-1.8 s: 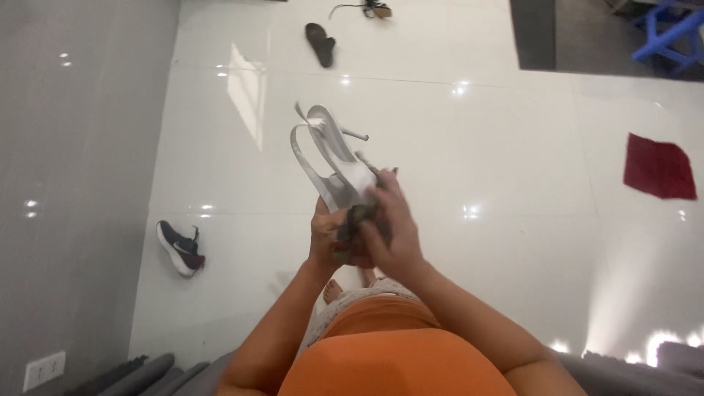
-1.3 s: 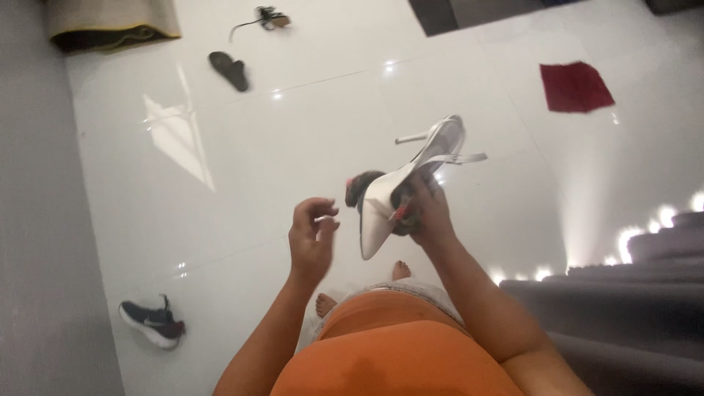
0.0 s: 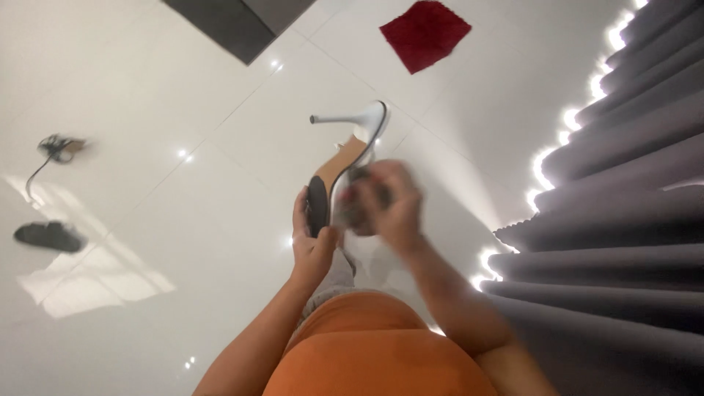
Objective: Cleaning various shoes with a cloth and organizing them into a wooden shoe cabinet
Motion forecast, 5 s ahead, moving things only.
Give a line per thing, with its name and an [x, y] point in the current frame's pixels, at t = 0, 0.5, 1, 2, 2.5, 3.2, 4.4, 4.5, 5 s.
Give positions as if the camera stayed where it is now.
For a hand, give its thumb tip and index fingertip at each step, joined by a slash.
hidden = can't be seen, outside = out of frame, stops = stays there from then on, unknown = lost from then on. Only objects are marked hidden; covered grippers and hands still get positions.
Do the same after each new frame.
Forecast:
white slingback high heel: [343, 171] [343, 17] outside outside outside outside outside outside outside
checkered cleaning cloth: [361, 202] [449, 83] outside outside outside outside outside outside outside
left hand: [330, 219]/[307, 191] [284, 25]/[337, 53] outside outside outside outside outside outside outside
right hand: [367, 190]/[374, 177] [458, 41]/[450, 36] outside outside outside outside outside outside outside

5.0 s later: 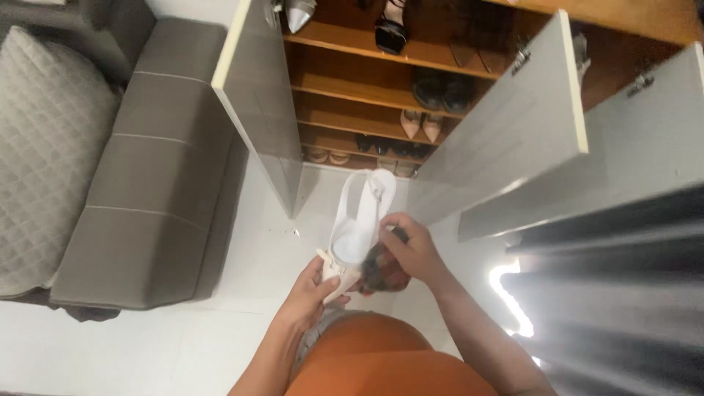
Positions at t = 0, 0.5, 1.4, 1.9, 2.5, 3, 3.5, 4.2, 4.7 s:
white slingback high heel: [355, 231] [311, 85] [340, 26] [325, 7] [328, 9] [325, 9] [321, 30] [323, 19] outside
checkered cleaning cloth: [385, 267] [339, 198] [352, 106] [324, 56] [332, 64] [348, 67] [344, 72] [348, 66] [355, 87]
left hand: [338, 278]/[340, 255] [319, 143]/[314, 138] [326, 73]/[322, 81] [310, 77]/[308, 82] [305, 84]/[304, 89] [306, 84]/[305, 89] [308, 87]/[306, 95] [320, 88]/[319, 95] [322, 118]/[321, 123]
right hand: [383, 233]/[381, 230] [337, 163]/[335, 158] [348, 73]/[346, 77] [327, 27]/[328, 33] [329, 34]/[333, 42] [333, 36]/[337, 44] [324, 39]/[333, 23] [331, 35]/[339, 21] [334, 68]/[334, 42]

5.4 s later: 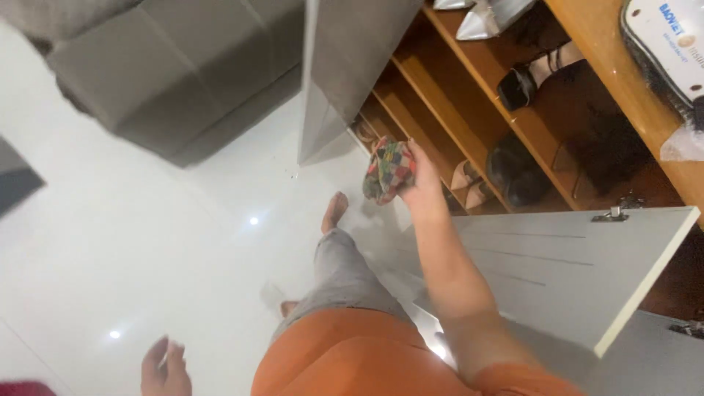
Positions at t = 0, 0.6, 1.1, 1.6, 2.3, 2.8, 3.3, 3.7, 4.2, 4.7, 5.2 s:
checkered cleaning cloth: [389, 171] [241, 167] outside outside outside hidden hidden hidden hidden hidden hidden
right hand: [410, 140]/[397, 142] [268, 137]/[251, 133] outside outside outside unknown

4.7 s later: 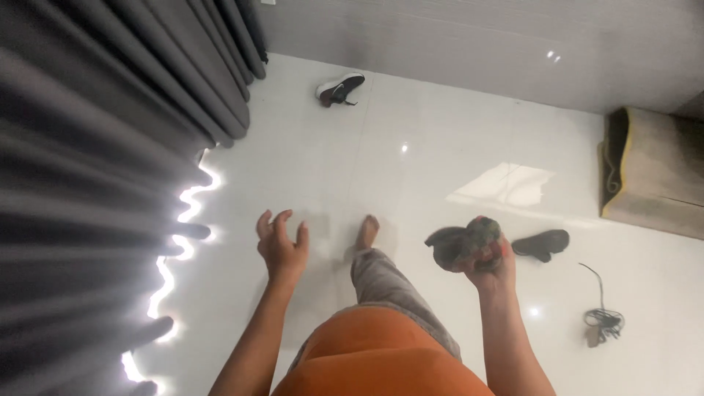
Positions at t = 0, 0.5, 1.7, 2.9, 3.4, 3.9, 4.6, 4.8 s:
checkered cleaning cloth: [466, 245] [440, 84] [388, 96] [403, 109] [441, 97] outside [326, 96] [302, 148]
black Nike sneaker with white sole: [340, 90] [340, 90] [340, 90] [435, 64] [416, 63] [433, 6] [391, 97] [361, 168]
left hand: [301, 227]/[287, 216] [274, 122]/[270, 124] [337, 96]/[336, 108] [425, 43]/[433, 36] [413, 49]/[415, 55] outside/[422, 3] [361, 78]/[361, 81] [338, 133]/[346, 136]
right hand: [495, 229]/[484, 221] [474, 70]/[457, 65] [400, 101]/[399, 93] [426, 120]/[422, 119] [460, 104]/[457, 103] outside [339, 111]/[352, 130] [303, 169]/[318, 184]

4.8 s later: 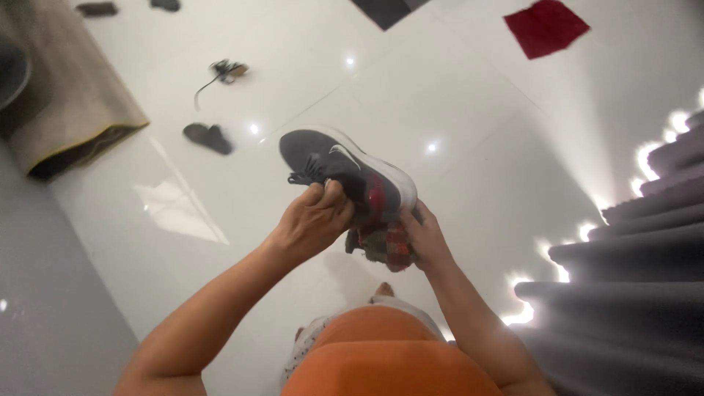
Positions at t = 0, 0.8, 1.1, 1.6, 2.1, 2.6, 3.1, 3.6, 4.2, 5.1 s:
checkered cleaning cloth: [383, 244] [482, 84] outside outside outside outside outside outside outside outside
black Nike sneaker with white sole: [347, 176] outside outside outside outside outside outside outside outside outside
left hand: [341, 222]/[337, 213] [421, 37]/[419, 27] outside outside outside outside outside outside outside outside
right hand: [402, 206]/[391, 200] [493, 78]/[505, 62] outside outside outside outside outside outside outside outside

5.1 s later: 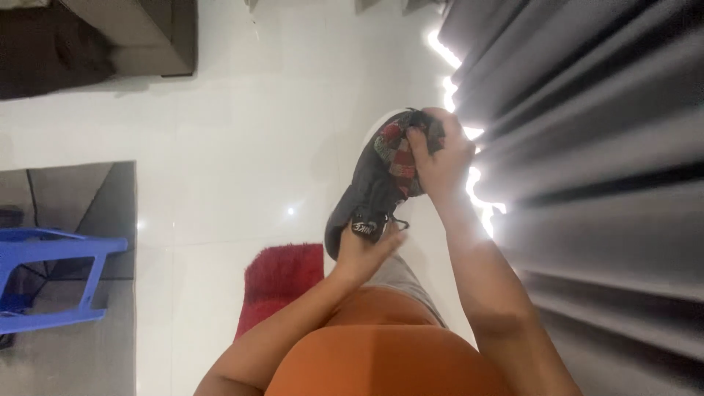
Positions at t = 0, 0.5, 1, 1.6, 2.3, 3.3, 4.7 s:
checkered cleaning cloth: [405, 152] [434, 58] [447, 25] outside outside outside outside
black Nike sneaker with white sole: [372, 185] [426, 40] outside outside outside outside outside
left hand: [392, 225]/[387, 219] [409, 48]/[423, 42] outside outside outside outside unknown
right hand: [418, 128]/[435, 112] [442, 45]/[457, 12] [450, 17]/[453, 1] outside outside outside outside

